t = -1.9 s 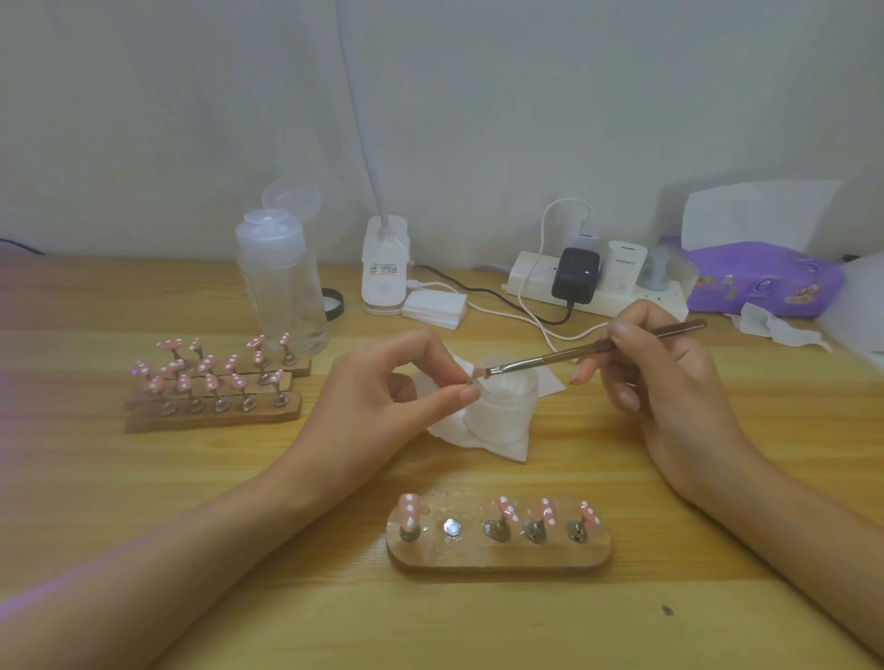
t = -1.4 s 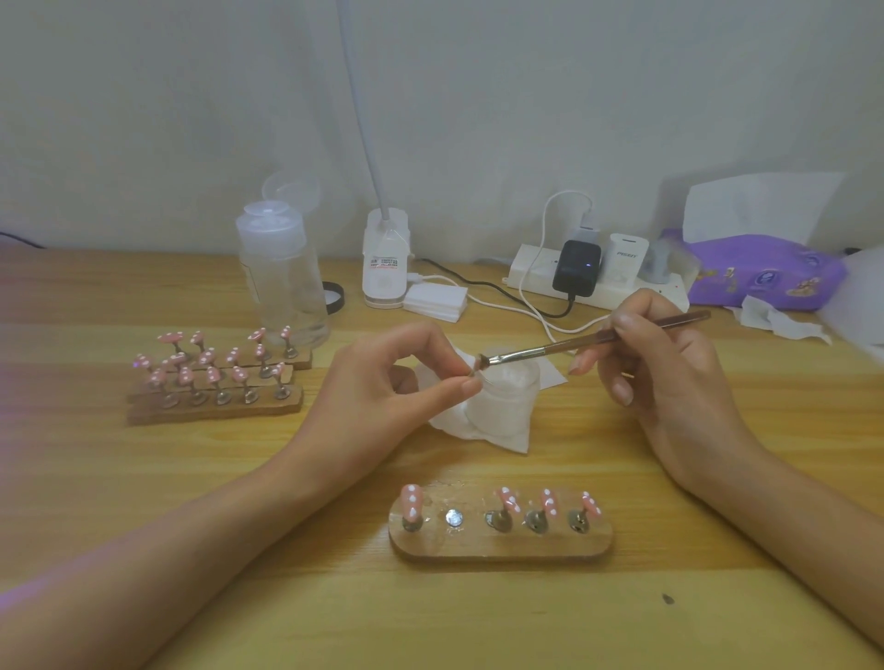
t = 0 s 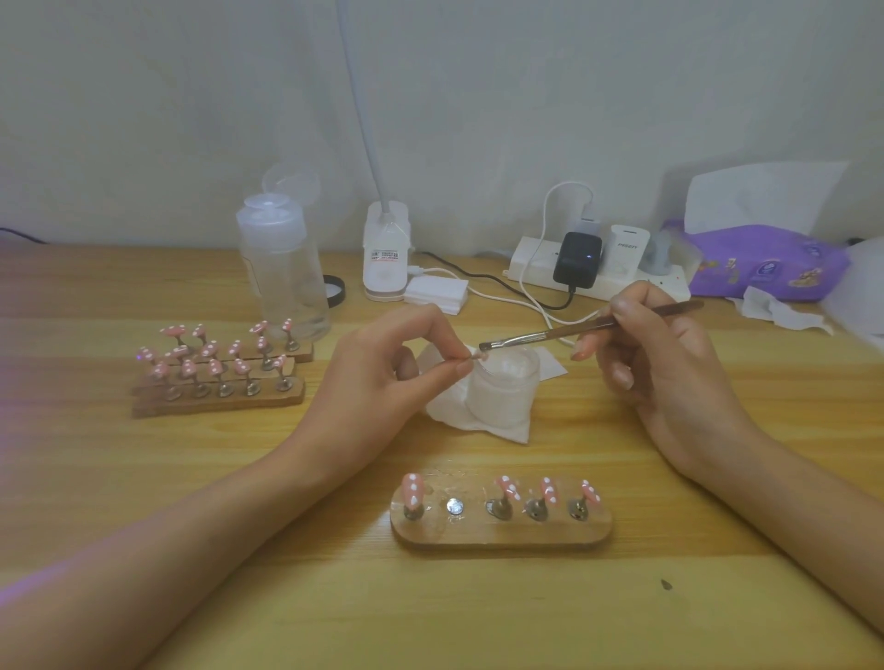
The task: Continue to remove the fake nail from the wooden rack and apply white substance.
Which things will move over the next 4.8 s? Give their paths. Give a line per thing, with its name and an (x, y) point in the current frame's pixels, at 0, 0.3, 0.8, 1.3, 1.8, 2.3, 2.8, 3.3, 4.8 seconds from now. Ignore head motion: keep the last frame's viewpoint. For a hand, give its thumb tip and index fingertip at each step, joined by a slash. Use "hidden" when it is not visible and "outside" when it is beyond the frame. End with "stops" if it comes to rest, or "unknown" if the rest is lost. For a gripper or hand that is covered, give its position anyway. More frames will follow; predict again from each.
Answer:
brown nail art brush: (591, 325) (592, 325) (598, 324) (595, 331) (593, 333) (596, 332) (655, 325) (675, 336) (614, 326)
pink dotted fake nail on metal stand: (478, 356) (479, 355) (480, 356) (481, 355) (479, 358) (481, 358) (479, 359) (480, 359) (459, 488)
left hand: (468, 366)/(456, 370) (469, 367)/(458, 371) (466, 364)/(454, 370) (467, 365)/(455, 373) (466, 365)/(452, 376) (467, 366)/(455, 374) (466, 366)/(452, 377) (466, 370)/(455, 378) (473, 505)/(470, 501)
right hand: (610, 291)/(617, 320) (611, 291)/(621, 322) (612, 294)/(624, 325) (606, 298)/(614, 328) (607, 303)/(617, 330) (610, 300)/(620, 328) (668, 295)/(681, 324) (684, 325)/(693, 302) (662, 286)/(665, 313)

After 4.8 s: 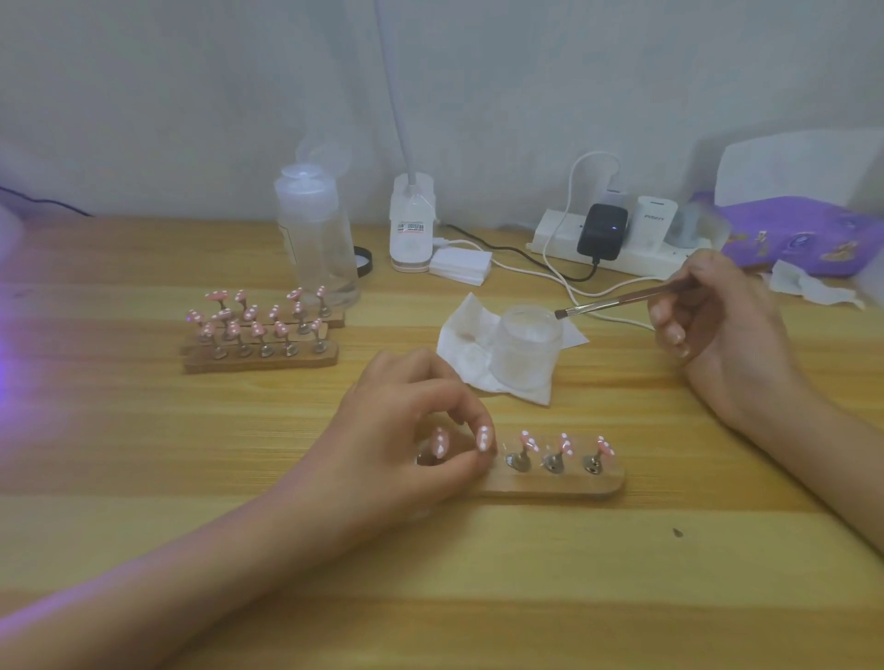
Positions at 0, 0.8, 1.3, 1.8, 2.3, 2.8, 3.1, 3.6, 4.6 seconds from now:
brown nail art brush: (638, 296) (662, 285) (631, 272) (608, 288) (627, 268) (621, 276) (640, 277) (625, 290) (611, 297)
pink dotted fake nail on metal stand: (524, 450) (544, 448) (477, 234) (493, 308) (491, 308) (500, 313) (500, 314) (503, 322) (505, 325)
left hand: (499, 456)/(496, 452) (552, 419)/(549, 435) (483, 256)/(491, 262) (485, 317)/(494, 308) (488, 318)/(490, 303) (492, 321)/(488, 319) (491, 322)/(487, 318) (491, 334)/(487, 332) (491, 331)/(490, 328)
right hand: (688, 256)/(690, 282) (690, 245)/(698, 275) (636, 230)/(653, 257) (592, 267)/(604, 287) (631, 237)/(641, 260) (623, 245)/(637, 270) (660, 243)/(671, 271) (653, 258)/(664, 285) (633, 260)/(646, 288)

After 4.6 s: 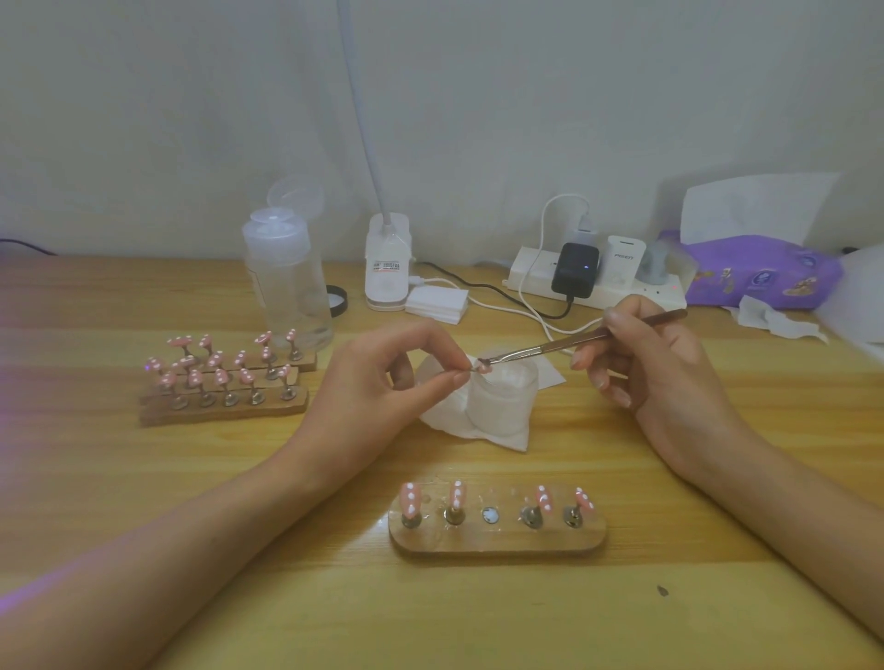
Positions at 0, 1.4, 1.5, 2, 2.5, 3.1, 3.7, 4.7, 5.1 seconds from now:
right hand: (603, 301)/(616, 331) (601, 304)/(614, 334) (612, 298)/(625, 329) (607, 304)/(623, 333) (599, 302)/(612, 335) (610, 305)/(619, 335) (612, 307)/(625, 335) (611, 307)/(617, 335) (621, 302)/(627, 331)

